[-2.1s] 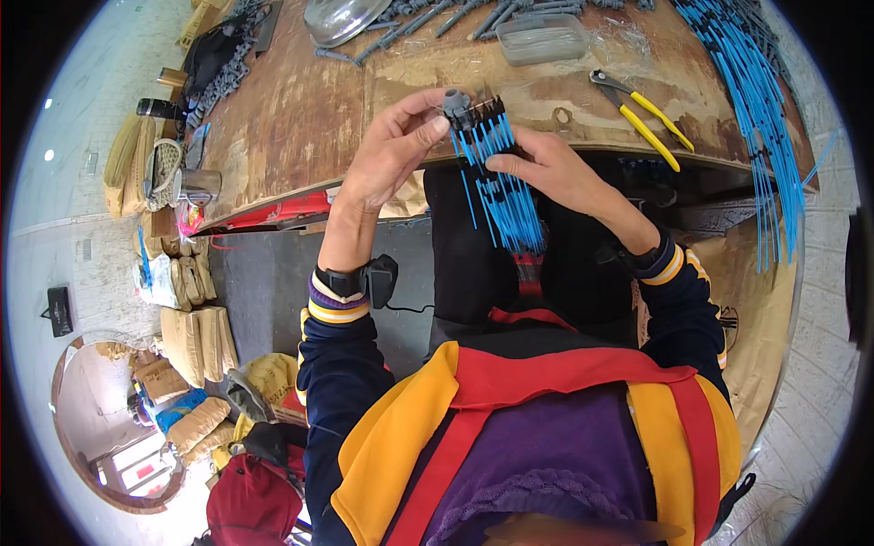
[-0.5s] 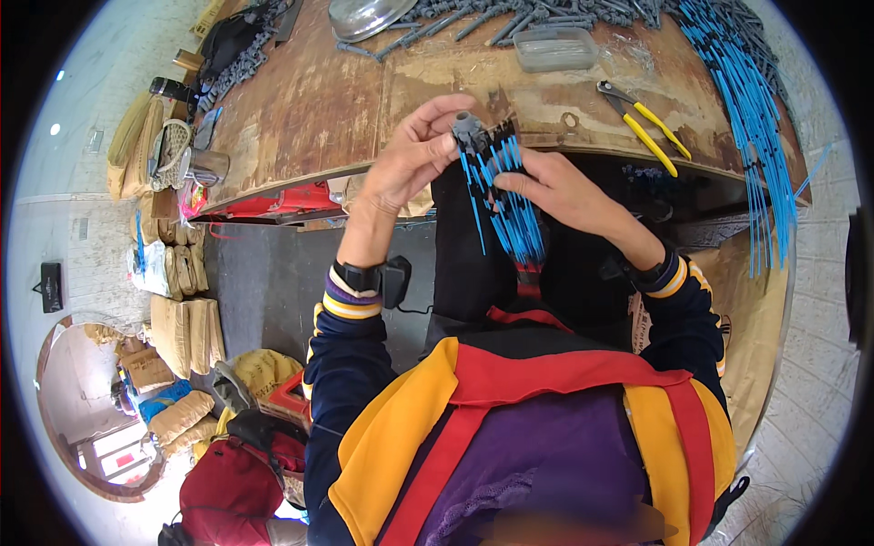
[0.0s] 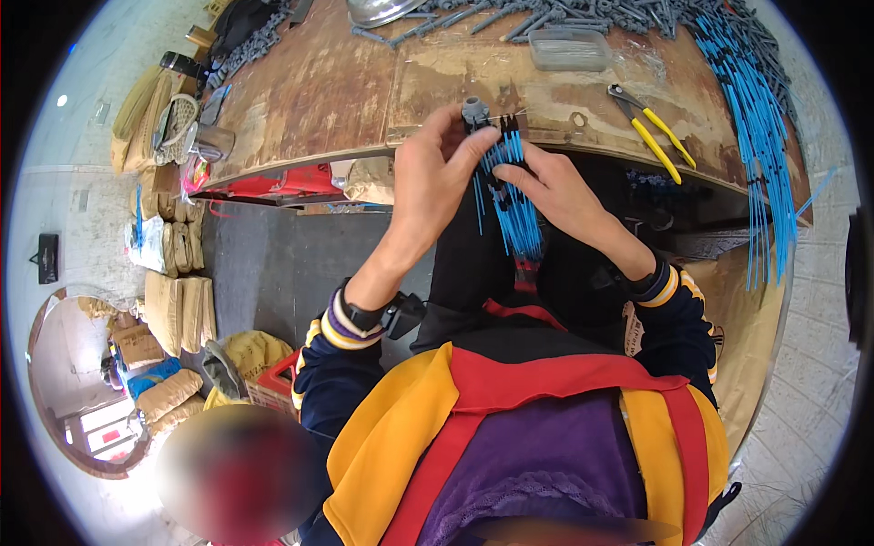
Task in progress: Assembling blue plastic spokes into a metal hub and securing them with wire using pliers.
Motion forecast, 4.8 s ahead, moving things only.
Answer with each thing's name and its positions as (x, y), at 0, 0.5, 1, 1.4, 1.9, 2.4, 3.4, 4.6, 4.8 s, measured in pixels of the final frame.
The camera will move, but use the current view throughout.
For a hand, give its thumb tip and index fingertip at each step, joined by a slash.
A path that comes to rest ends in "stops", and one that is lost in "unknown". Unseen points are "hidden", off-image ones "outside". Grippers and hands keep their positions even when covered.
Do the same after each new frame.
bundle of blue spokes with gray hub: (503, 180) (506, 184) (496, 186) (487, 181) (473, 207) (468, 205) (488, 204) (472, 210) (477, 208)
yellow-handled pliers: (647, 124) (647, 124) (647, 124) (647, 124) (647, 124) (647, 124) (585, 178) (533, 177) (541, 182)
left hand: (489, 133)/(479, 117) (476, 131)/(483, 116) (480, 131)/(481, 109) (466, 131)/(480, 109) (459, 159)/(443, 149) (462, 171)/(464, 147) (506, 179)/(497, 166) (487, 181)/(482, 167) (495, 179)/(501, 158)
right hand: (501, 169)/(500, 162) (507, 167)/(508, 171) (491, 168)/(494, 172) (483, 162)/(487, 172) (477, 184)/(474, 173) (477, 185)/(474, 171) (594, 185)/(573, 175) (561, 214)/(541, 161) (556, 203)/(544, 157)

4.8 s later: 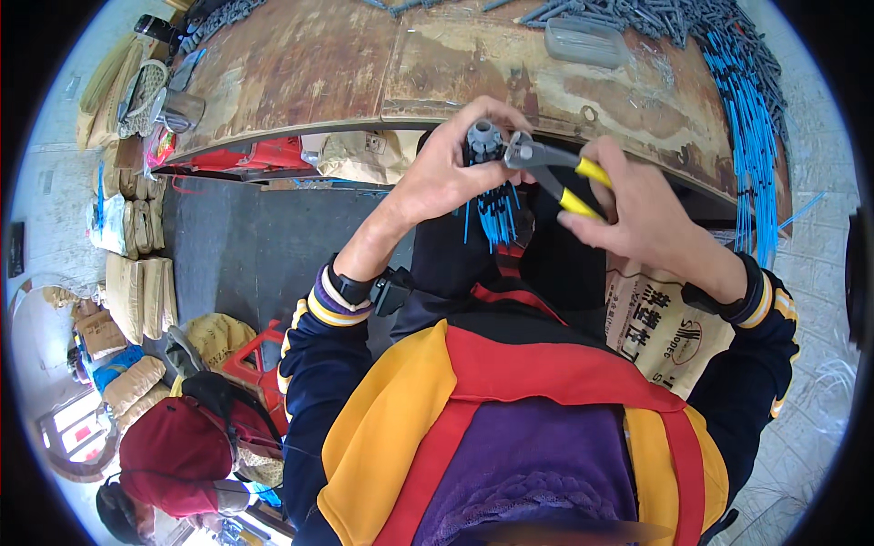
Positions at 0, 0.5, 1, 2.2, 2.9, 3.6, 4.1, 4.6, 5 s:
bundle of blue spokes with gray hub: (490, 195) (489, 172) (495, 187) (479, 179) (488, 190) (494, 186) (491, 192) (487, 195) (487, 184)
yellow-handled pliers: (567, 176) (568, 126) (571, 160) (561, 171) (559, 180) (570, 177) (568, 183) (569, 200) (567, 189)
left hand: (512, 166)/(521, 145) (511, 137)/(523, 100) (518, 154)/(524, 122) (503, 152)/(496, 124) (506, 176)/(508, 147) (520, 165)/(521, 139) (518, 171)/(524, 136) (519, 189)/(530, 129) (525, 177)/(530, 132)
right hand: (573, 198)/(566, 150) (581, 159)/(581, 111) (577, 184)/(578, 167) (568, 187)/(554, 164) (563, 197)/(549, 184) (573, 198)/(555, 163) (571, 226)/(556, 165) (583, 242)/(571, 207) (577, 226)/(573, 203)

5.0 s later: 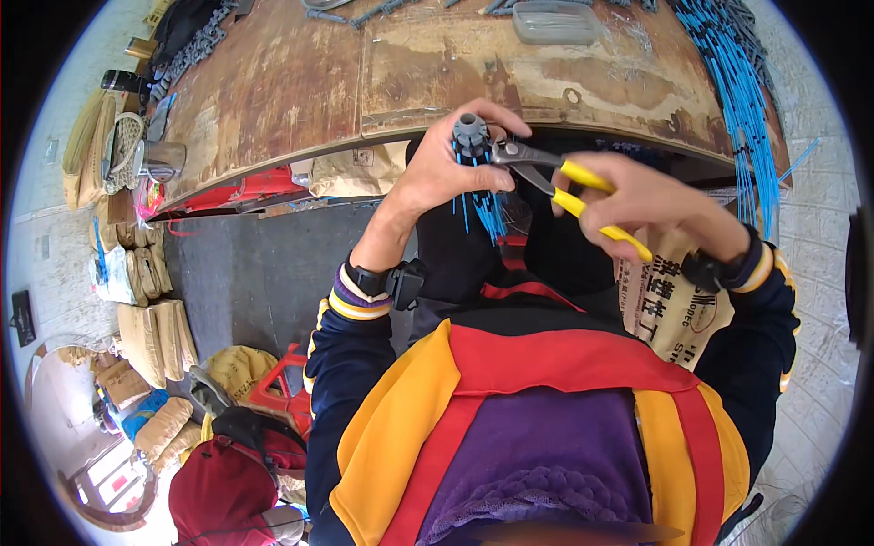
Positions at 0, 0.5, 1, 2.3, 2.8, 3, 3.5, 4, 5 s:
bundle of blue spokes with gray hub: (481, 191) (477, 198) (474, 193) (363, 187) (501, 237) (498, 230) (492, 217) (411, 196) (490, 221)
yellow-handled pliers: (563, 183) (558, 183) (541, 176) (640, 82) (584, 190) (594, 186) (575, 172) (646, 93) (660, 96)
left hand: (518, 178)/(517, 130) (512, 183)/(518, 136) (499, 177)/(490, 152) (267, 123)/(293, 133) (541, 208)/(511, 183) (543, 203)/(508, 179) (538, 196)/(510, 171) (310, 140)/(328, 142) (467, 253)/(478, 224)
right hand: (578, 221)/(571, 196) (575, 209)/(576, 180) (539, 195)/(537, 201) (628, 103)/(644, 91) (602, 226)/(598, 230) (604, 223)/(605, 228) (575, 212)/(595, 188) (606, 154)/(619, 123) (507, 259)/(496, 231)

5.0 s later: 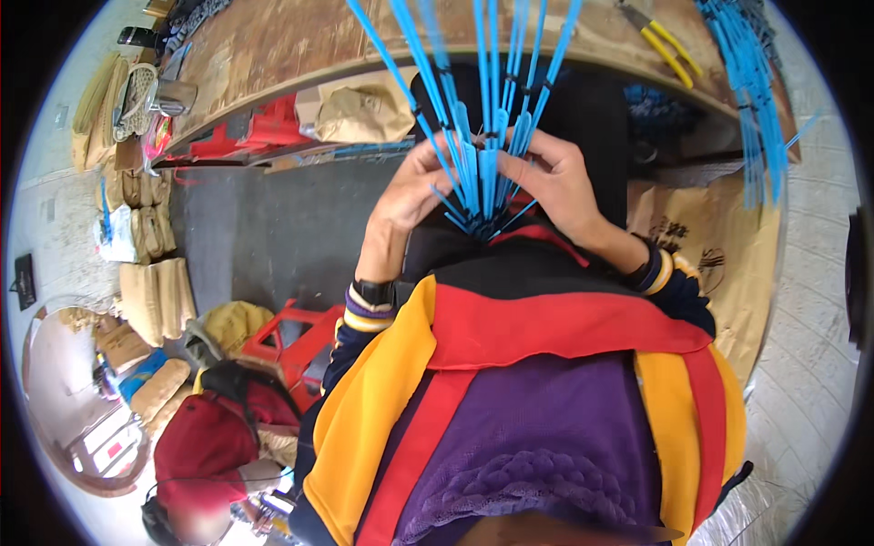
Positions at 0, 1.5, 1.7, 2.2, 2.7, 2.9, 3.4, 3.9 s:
bundle of blue spokes with gray hub: (482, 130) (475, 171) (481, 168) (496, 159) (481, 120) (509, 94) (484, 91) (470, 96)
left hand: (458, 161)/(472, 139) (456, 172)/(459, 172) (457, 166)/(462, 167) (480, 152)/(486, 145) (492, 163)/(491, 149) (497, 154)/(500, 142) (471, 145)/(479, 140) (459, 144)/(469, 133)
right hand: (497, 163)/(488, 139) (499, 166)/(486, 152) (498, 167)/(478, 158) (522, 162)/(518, 154) (511, 146)/(506, 133) (526, 144)/(528, 123) outside outside

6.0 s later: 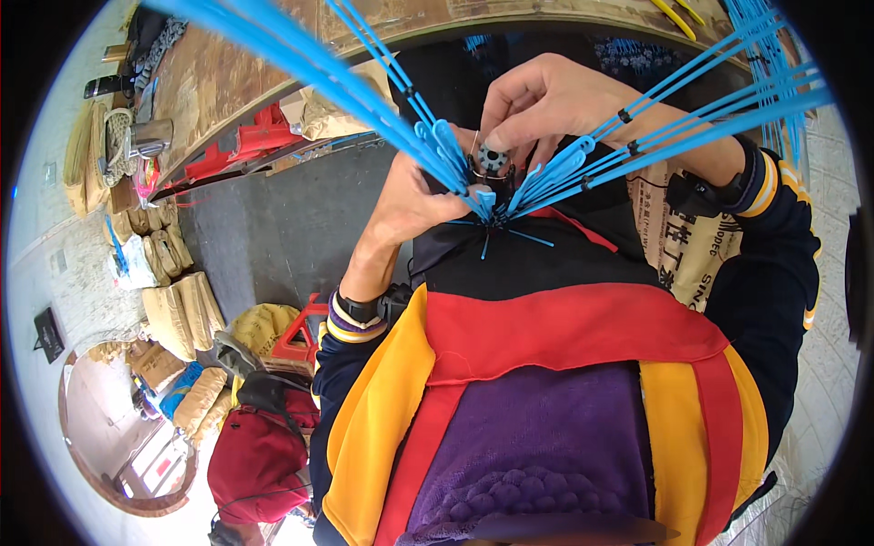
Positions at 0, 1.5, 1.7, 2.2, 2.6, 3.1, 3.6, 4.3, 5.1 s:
bundle of blue spokes with gray hub: (478, 184) (478, 141) (475, 137) (456, 152) (464, 140) (460, 132) (469, 119) (497, 106) (491, 144)
gray plastic runner hub: (493, 160) (485, 141) (483, 153) (471, 157) (482, 155) (485, 138) (488, 122) (494, 109) (495, 152)
left hand: (482, 192)/(481, 159) (450, 183)/(449, 150) (433, 170)/(443, 147) (441, 163)/(447, 153) (459, 162)/(455, 149) (443, 124)/(444, 117) (485, 152)/(454, 128) (488, 122)/(474, 103) (501, 175)/(494, 136)
right hand: (493, 143)/(493, 144) (495, 170)/(490, 132) (485, 180)/(478, 145) (487, 180)/(472, 145) (486, 173)/(474, 143) (478, 148)/(459, 122) (488, 133)/(483, 103) (511, 133)/(505, 93) (521, 172)/(512, 165)

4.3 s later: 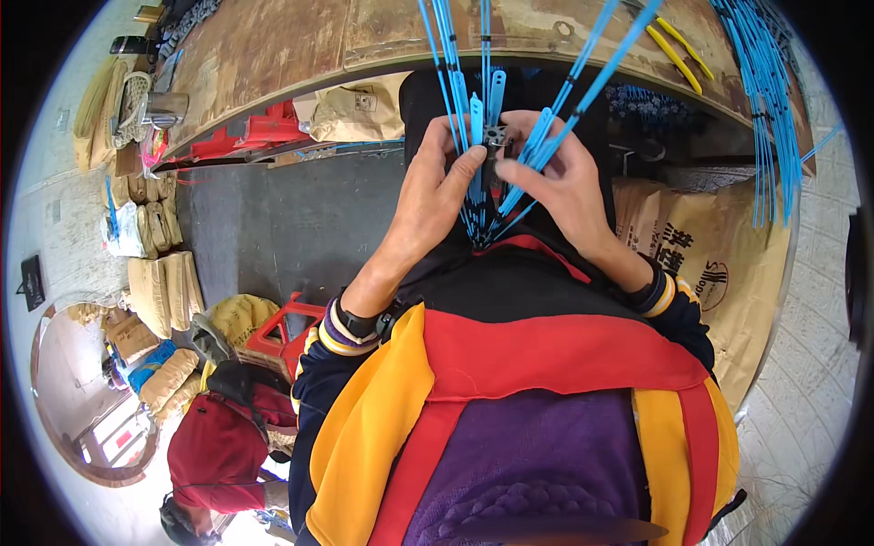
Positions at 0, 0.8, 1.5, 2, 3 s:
bundle of blue spokes with gray hub: (498, 136) (488, 172) (512, 174) (477, 124) (449, 188)
yellow-handled pliers: (669, 44) (669, 44) (669, 44) (669, 44) (534, 215)
gray plastic runner hub: (496, 139) (491, 180) (522, 183) (470, 149) (437, 199)
left hand: (488, 151)/(478, 131) (493, 202)/(491, 165) (512, 204)/(515, 175) (484, 163)/(485, 147) (473, 221)/(483, 182)
right hand: (508, 164)/(509, 125) (513, 202)/(505, 194) (527, 206)/(523, 201) (556, 150)/(557, 141) (542, 227)/(517, 192)

